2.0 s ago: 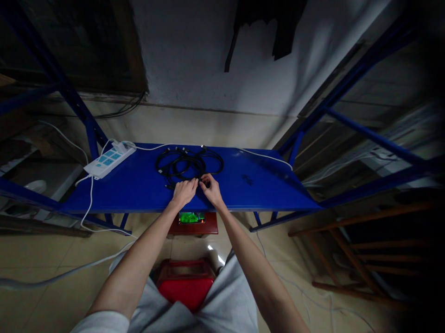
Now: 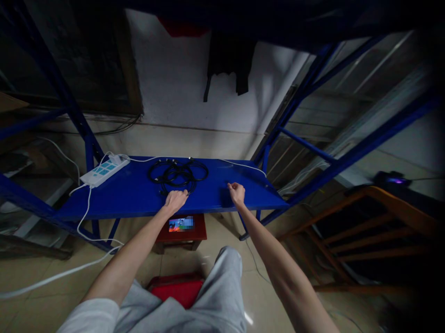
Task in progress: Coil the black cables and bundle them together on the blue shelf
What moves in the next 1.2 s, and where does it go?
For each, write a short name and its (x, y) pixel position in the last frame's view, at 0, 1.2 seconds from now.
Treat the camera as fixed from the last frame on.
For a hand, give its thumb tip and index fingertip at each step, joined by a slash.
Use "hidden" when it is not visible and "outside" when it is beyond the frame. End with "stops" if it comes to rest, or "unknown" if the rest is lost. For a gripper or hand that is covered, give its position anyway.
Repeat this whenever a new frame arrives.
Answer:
left hand: (187, 196)/(185, 194) (171, 176)/(170, 175)
right hand: (229, 183)/(229, 188) (195, 176)/(197, 174)

